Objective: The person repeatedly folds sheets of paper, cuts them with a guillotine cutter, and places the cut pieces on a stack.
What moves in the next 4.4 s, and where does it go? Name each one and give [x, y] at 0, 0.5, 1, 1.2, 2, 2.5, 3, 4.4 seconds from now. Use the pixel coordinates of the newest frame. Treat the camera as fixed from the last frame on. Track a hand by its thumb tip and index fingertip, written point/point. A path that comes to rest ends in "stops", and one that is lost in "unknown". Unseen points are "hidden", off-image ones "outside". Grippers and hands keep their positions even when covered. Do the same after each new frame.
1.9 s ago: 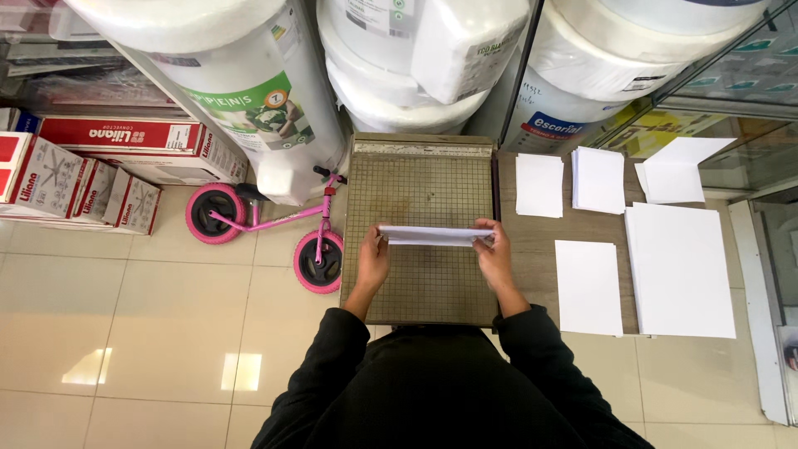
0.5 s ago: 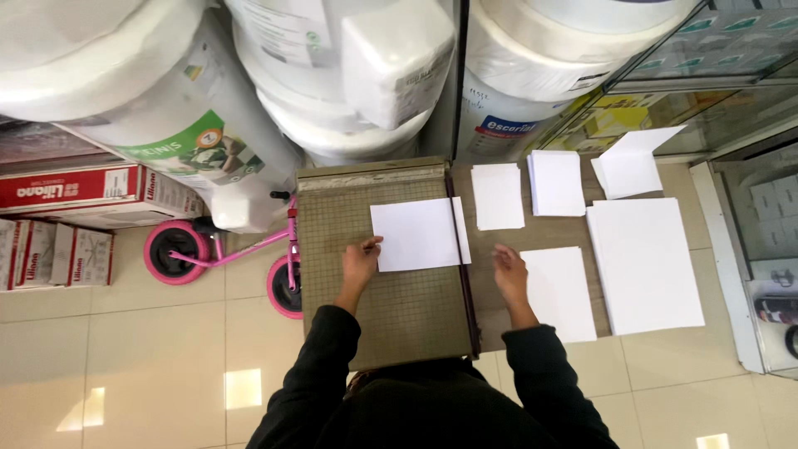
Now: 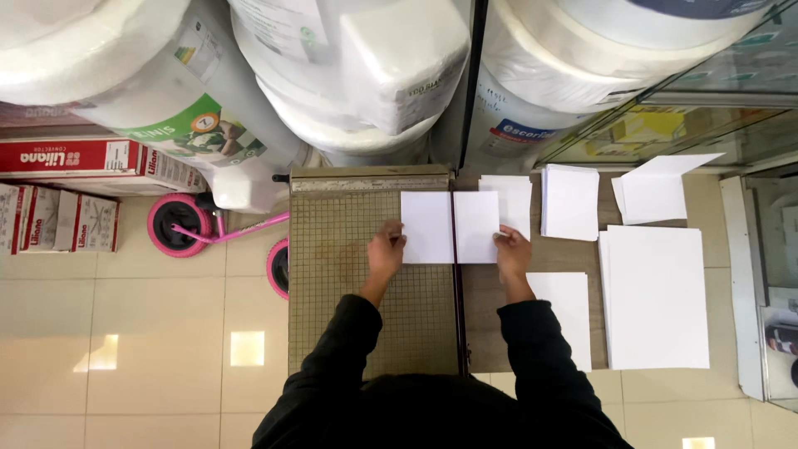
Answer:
white paper sheets: [449, 227] [457, 225] [457, 226] [458, 227] [449, 230] [443, 237] [443, 246] [445, 237]
black guillotine blade arm: [474, 72] [474, 72] [474, 72] [474, 72] [473, 166] [471, 287] [458, 334] [455, 55]
left hand: [402, 236]/[403, 225] [407, 228]/[405, 217] [411, 247]/[409, 209] [411, 248]/[409, 210] [408, 250]/[407, 209] [409, 253]/[407, 213] [409, 264]/[404, 222] [418, 257]/[412, 216]

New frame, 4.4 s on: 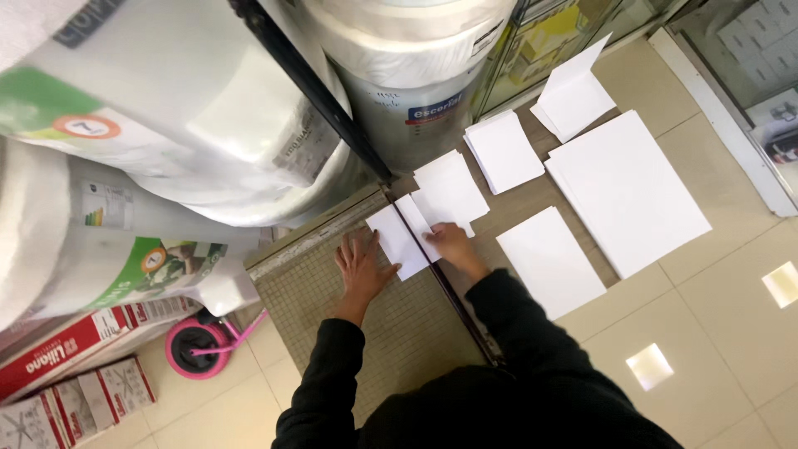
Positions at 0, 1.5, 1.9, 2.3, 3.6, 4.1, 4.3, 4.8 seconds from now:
white paper sheets: [415, 233] [454, 195] [455, 194] [448, 198] [459, 188] [454, 186] [451, 190] [444, 196]
left hand: [400, 266]/[376, 232] [443, 161]/[432, 155] [439, 168]/[422, 160] [427, 189]/[411, 186] [437, 196]/[440, 182] [433, 199]/[431, 191] [431, 199]/[424, 190] [430, 206]/[420, 200]
right hand: [426, 230]/[430, 226] [466, 221]/[472, 194] [467, 223]/[469, 194] [460, 216]/[468, 190] [479, 178]/[475, 166] [480, 186]/[479, 181] [480, 189]/[474, 178] [487, 203]/[474, 188]

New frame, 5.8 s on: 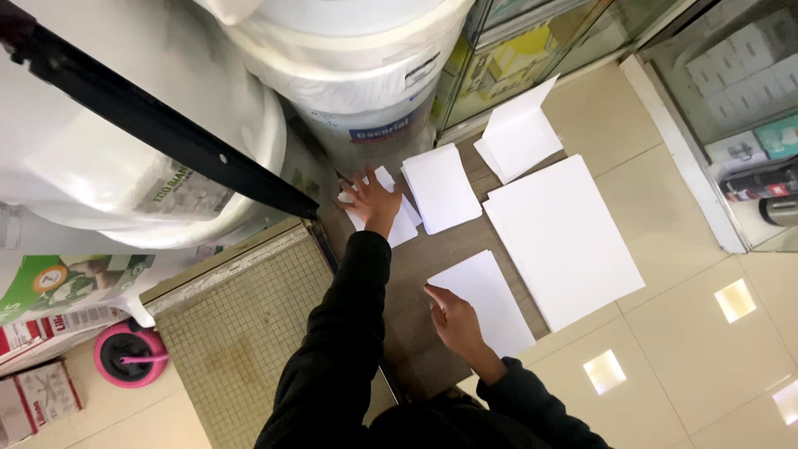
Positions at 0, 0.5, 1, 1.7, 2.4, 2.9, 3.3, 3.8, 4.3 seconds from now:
white paper sheets: [384, 210] [382, 222] [384, 226] [371, 224] stops
white paper sheets: [486, 306] [486, 306] [486, 306] [483, 318] [487, 340] [340, 338] [275, 341] [271, 328] [280, 315]
left hand: [397, 186]/[368, 169] [392, 196]/[377, 184] [396, 200]/[379, 189] [467, 338]/[463, 305] [461, 329]/[432, 279] [278, 350]/[270, 342] [232, 375]/[226, 370] [228, 367]/[223, 359] [242, 347]/[241, 337]
right hand: [435, 304]/[425, 287] [405, 268]/[421, 231] [416, 255]/[420, 236] [509, 337]/[525, 351] [516, 359]/[523, 358] [386, 320]/[395, 313] [324, 322]/[322, 310] [323, 324]/[327, 307] [360, 305]/[363, 287]

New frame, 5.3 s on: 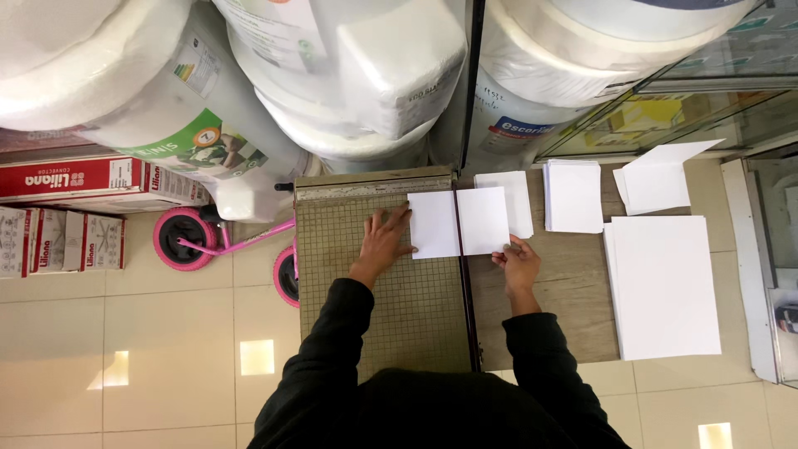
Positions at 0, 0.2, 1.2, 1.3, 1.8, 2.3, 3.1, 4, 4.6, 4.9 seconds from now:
white paper sheets: [459, 222] [461, 223] [455, 225] [452, 224] [451, 229] [453, 235] [454, 237] [456, 241] [441, 233] [454, 233]
black guillotine blade arm: [473, 75] [473, 75] [473, 75] [473, 75] [480, 67] [477, 324] [469, 321] [481, 329] [463, 60] [459, 52]
left hand: [414, 247]/[409, 212] [417, 251]/[412, 213] [418, 253]/[409, 211] [418, 254]/[409, 210] [420, 256]/[411, 210] [422, 258]/[413, 215] [421, 259]/[410, 217] [420, 260]/[410, 219] [421, 260]/[418, 218] [433, 261]/[429, 220]
right hand: [506, 247]/[508, 236] [508, 248]/[510, 236] [526, 99]/[538, 85] [506, 24]/outside [459, 19]/outside outside [469, 441]/[468, 426] [475, 445]/[501, 443] [443, 84]/[477, 16] [472, 213]/[486, 206]

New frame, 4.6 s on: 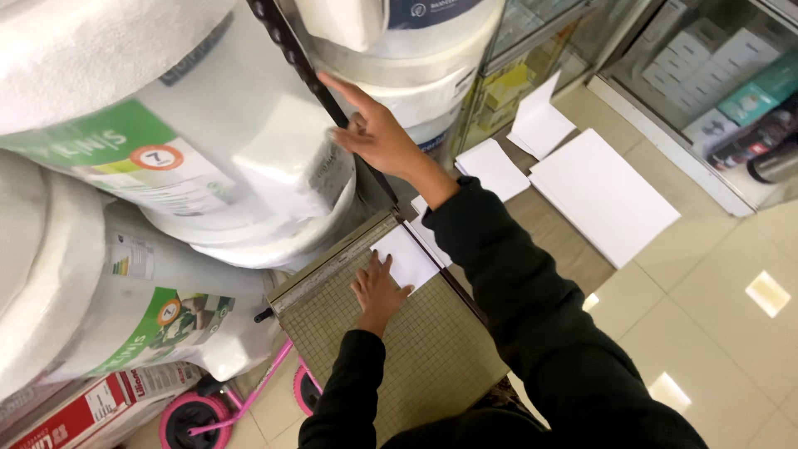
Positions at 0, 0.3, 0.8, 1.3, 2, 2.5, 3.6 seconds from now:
white paper sheets: [411, 253] [422, 246] [454, 221] [456, 203] [458, 193] [460, 192] [493, 193]
left hand: [412, 287]/[388, 256] [421, 282]/[397, 252] [462, 238]/[438, 227] [457, 213]/[433, 212] [453, 203]/[428, 210] [438, 164]/[436, 178] [568, 254]/[568, 249]
right hand: [332, 136]/[326, 79] [427, 224]/[435, 213] [471, 236]/[477, 232] [473, 216]/[475, 216] [470, 242]/[470, 202] [470, 228]/[468, 203] [571, 258]/[562, 260]

